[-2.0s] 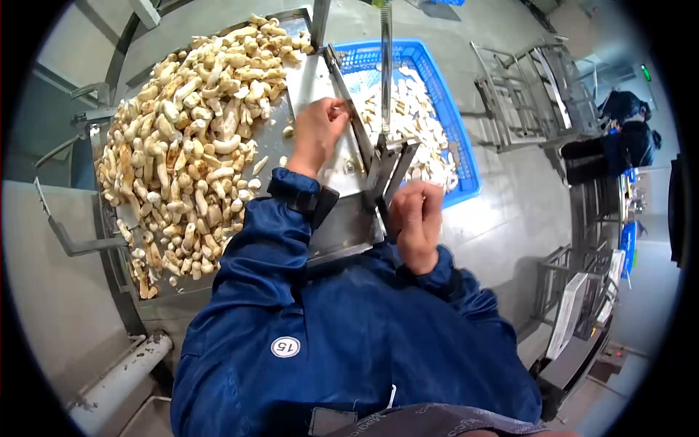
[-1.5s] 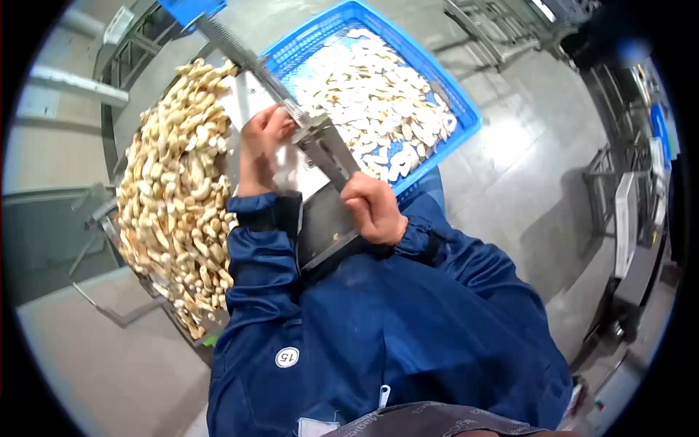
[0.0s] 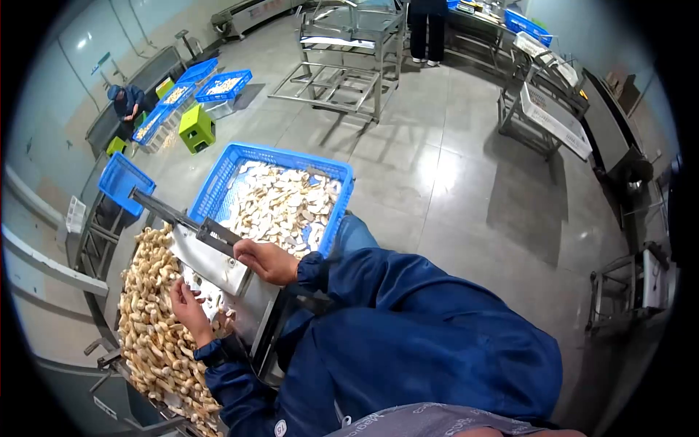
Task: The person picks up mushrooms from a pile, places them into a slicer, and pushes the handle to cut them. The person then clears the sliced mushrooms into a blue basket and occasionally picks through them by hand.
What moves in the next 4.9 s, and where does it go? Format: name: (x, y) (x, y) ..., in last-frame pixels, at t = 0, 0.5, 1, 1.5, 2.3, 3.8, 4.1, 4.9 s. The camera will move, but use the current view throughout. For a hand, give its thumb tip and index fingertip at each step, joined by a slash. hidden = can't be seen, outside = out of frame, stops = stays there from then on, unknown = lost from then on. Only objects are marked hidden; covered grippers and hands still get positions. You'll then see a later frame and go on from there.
metal slicer blade lever: (214, 239) (217, 255) (210, 257) (208, 247) (177, 247) (187, 245) (181, 243) (211, 232)
pale mushroom: hidden hidden hidden (185, 263) (199, 238) (207, 239) (204, 237) hidden
left hand: (184, 284)/(183, 277) (157, 365)/(151, 361) (186, 345)/(176, 347) (189, 268)/(185, 267) (199, 239)/(198, 242) (202, 240)/(197, 237) stops
right hand: (241, 259)/(237, 254) (244, 251)/(240, 248) (245, 257)/(242, 256) (250, 261)/(248, 258) (199, 236)/(198, 234) (219, 243)/(216, 243) (205, 231)/(206, 235) (244, 265)/(240, 260)

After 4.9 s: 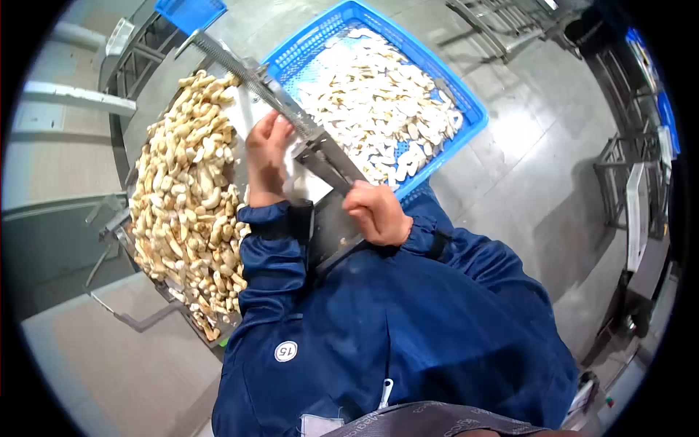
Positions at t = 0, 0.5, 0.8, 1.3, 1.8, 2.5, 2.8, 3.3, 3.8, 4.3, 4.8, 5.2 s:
metal slicer blade lever: (311, 139) (307, 144) (299, 147) (298, 149) (286, 154) (288, 161) (292, 158) (290, 157) (290, 159) (259, 165) (265, 159) (266, 157)
pale mushroom: hidden hidden (249, 159) (286, 125) (288, 125) (265, 138) hidden hidden hidden hidden hidden hidden
pale mushroom: hidden hidden hidden hidden hidden hidden hidden (210, 226) (279, 120) (284, 116) stops
left hand: (282, 118)/(279, 111) (221, 174)/(218, 166) (250, 163)/(244, 159) (281, 126)/(283, 122) (284, 126)/(282, 124) (273, 143)/(268, 130) (214, 232)/(209, 227) (216, 237)/(212, 231) (272, 115)/(269, 114) (278, 121)/(274, 118) (280, 120)/(280, 119) (283, 117)/(284, 115)
right hand: (345, 210)/(345, 204) (346, 209)/(346, 206) (351, 205)/(348, 199) (355, 206)/(354, 199) (350, 203)/(349, 195) (353, 207)/(353, 199) (353, 205)/(352, 200) (353, 207)/(350, 200) (354, 203)/(352, 199) (320, 181)/(318, 171) (333, 196)/(332, 188) (336, 196)/(334, 189)

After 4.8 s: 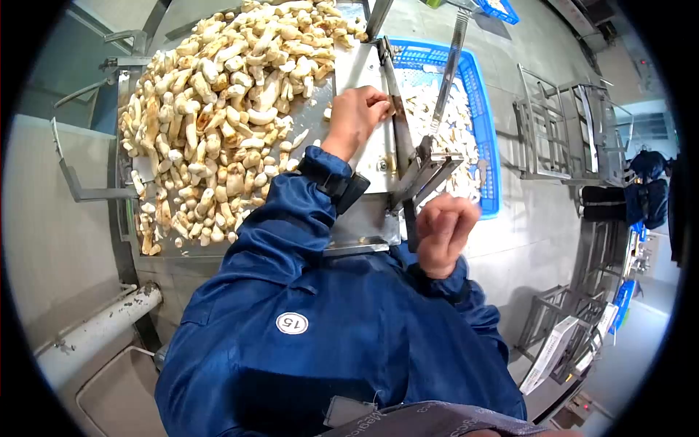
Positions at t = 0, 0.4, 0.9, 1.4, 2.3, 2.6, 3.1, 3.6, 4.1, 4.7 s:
metal slicer blade lever: (402, 138) (403, 136) (401, 141) (429, 137) (406, 146) (405, 139) (400, 138) (415, 142) (427, 140) (405, 147)
left hand: (387, 104)/(384, 102) (390, 103)/(388, 102) (387, 100)/(393, 103) (346, 97)/(348, 78) (386, 103)/(383, 99) (384, 105)/(383, 101) (389, 105)/(381, 98) (393, 108)/(384, 102) (384, 100)/(386, 96) (285, 161)/(270, 156)
right hand: (444, 213)/(443, 205) (446, 214)/(442, 207) (423, 225)/(421, 220) (410, 224)/(412, 216) (414, 221)/(420, 215) (428, 218)/(431, 211) (420, 219)/(423, 219) (435, 212)/(439, 201) (408, 224)/(410, 218) (412, 219)/(417, 213)

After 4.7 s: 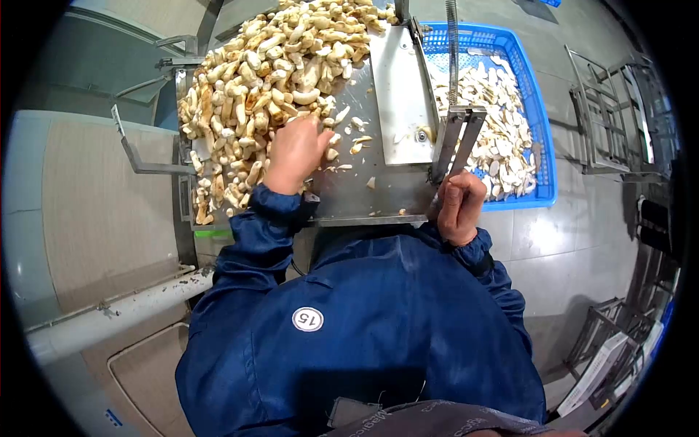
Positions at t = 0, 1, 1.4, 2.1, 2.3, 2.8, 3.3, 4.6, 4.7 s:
metal slicer blade lever: (433, 111) (426, 104) (422, 102) (429, 106) (430, 104) (433, 106) (457, 111) (473, 120) (468, 118)
pale mushroom: (322, 126) (425, 88) (424, 82) (429, 61) hidden hidden hidden hidden hidden
left hand: (326, 135)/(313, 131) (421, 78)/(416, 79) (422, 79)/(418, 78) (427, 64)/(427, 52) (368, 75)/(364, 64) (310, 133)/(300, 116) (413, 95)/(420, 88) (411, 70)/(409, 76) (407, 70)/(405, 70)
right hand: (446, 186)/(450, 179) (458, 176)/(463, 170) (454, 179)/(458, 173) (450, 185)/(457, 178) (448, 187)/(456, 178) (446, 186)/(453, 179) (446, 188)/(454, 179) stops

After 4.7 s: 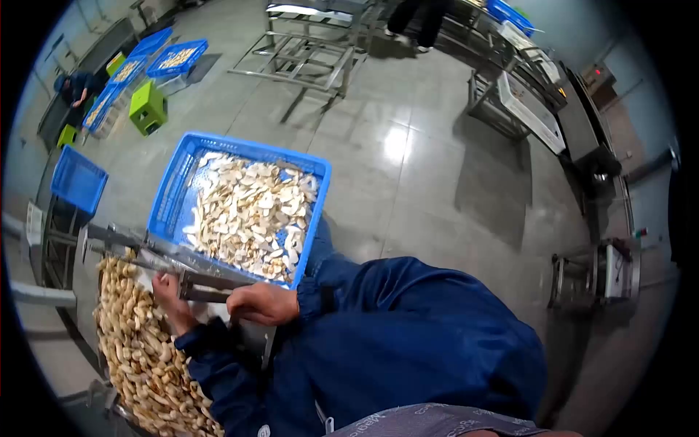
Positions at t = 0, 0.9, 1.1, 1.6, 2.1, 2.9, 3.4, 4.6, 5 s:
metal slicer blade lever: (191, 274) (168, 304) (179, 294) (181, 294) (184, 294) (167, 305) (179, 293) stops
pale mushroom: hidden hidden hidden (178, 341) (174, 267) (176, 266) (177, 270) hidden hidden
left hand: (168, 271)/(170, 270) (176, 271)/(176, 269) (172, 268)/(177, 263) (175, 342)/(171, 337) (165, 265)/(168, 270) (176, 269)/(174, 266) (173, 269)/(173, 266) (206, 390)/(193, 394) (203, 392)/(193, 396)
right hand: (239, 315)/(232, 308) (205, 302)/(205, 301) (234, 307)/(231, 304) (237, 308)/(230, 303) (239, 305)/(234, 302) (200, 300)/(199, 297) (237, 308)/(234, 303) stops

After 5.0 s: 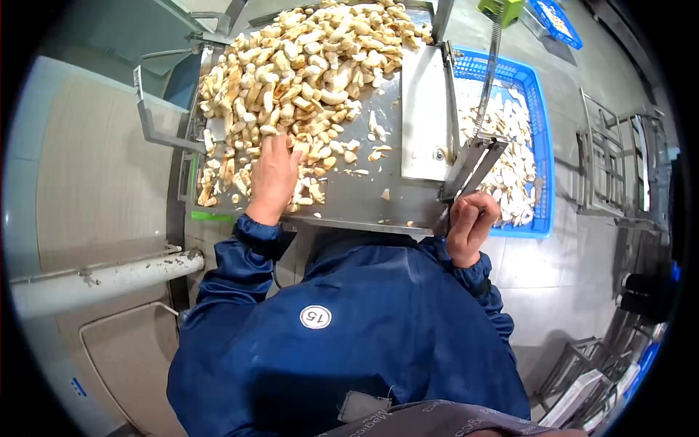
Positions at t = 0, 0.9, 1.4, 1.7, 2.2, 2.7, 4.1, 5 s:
pale mushroom: hidden hidden (407, 92) (446, 100) (446, 104) (448, 107) hidden hidden
pale mushroom: hidden hidden hidden hidden hidden hidden (356, 142) (393, 127)
left hand: (302, 156)/(291, 144) (322, 160)/(322, 142) (413, 100)/(405, 87) (445, 98)/(444, 95) (448, 98)/(445, 98) (448, 99)/(446, 101) (349, 142)/(349, 133) (393, 134)/(398, 122)
right hand: (468, 206)/(470, 198) (467, 206)/(470, 198) (466, 203)/(469, 198) (462, 205)/(468, 201) (472, 202)/(474, 196) (480, 189)/(483, 183) (459, 204)/(466, 198) (459, 205)/(465, 198)

